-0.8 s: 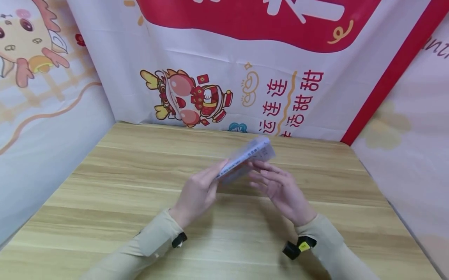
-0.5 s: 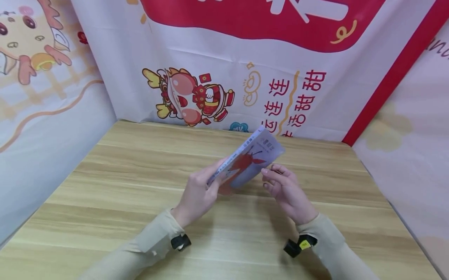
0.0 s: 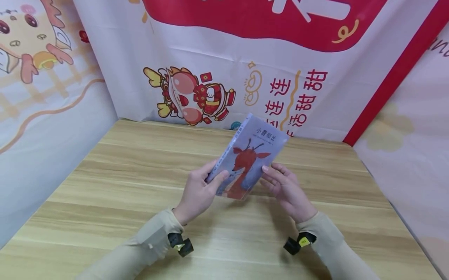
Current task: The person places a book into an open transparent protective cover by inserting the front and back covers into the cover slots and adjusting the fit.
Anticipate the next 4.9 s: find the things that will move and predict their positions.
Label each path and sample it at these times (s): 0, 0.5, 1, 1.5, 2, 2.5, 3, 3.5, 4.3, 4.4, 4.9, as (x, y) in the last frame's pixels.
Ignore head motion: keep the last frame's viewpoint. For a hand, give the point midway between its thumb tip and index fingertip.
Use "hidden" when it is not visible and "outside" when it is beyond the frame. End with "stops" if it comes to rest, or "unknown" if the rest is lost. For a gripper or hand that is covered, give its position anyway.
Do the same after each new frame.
blue book with red deer cover: (248, 158) (247, 159) (247, 163) (245, 167) (244, 170) (243, 172) (241, 179) (238, 180) (239, 184) (239, 184) (241, 187)
left hand: (226, 165) (225, 167) (225, 167) (225, 170) (223, 169) (222, 170) (221, 174) (218, 175) (216, 179) stops
right hand: (263, 166) (259, 162) (260, 160) (260, 163) (258, 165) (258, 168) (256, 175) (255, 179) (256, 183) (256, 184) (257, 188)

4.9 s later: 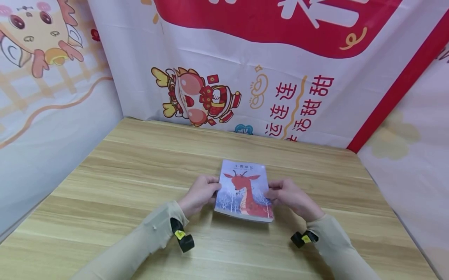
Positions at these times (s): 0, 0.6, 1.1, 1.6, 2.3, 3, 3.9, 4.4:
right hand: (260, 191) (261, 191) (261, 192) (261, 193) (261, 196) (258, 199) (263, 187) (265, 182)

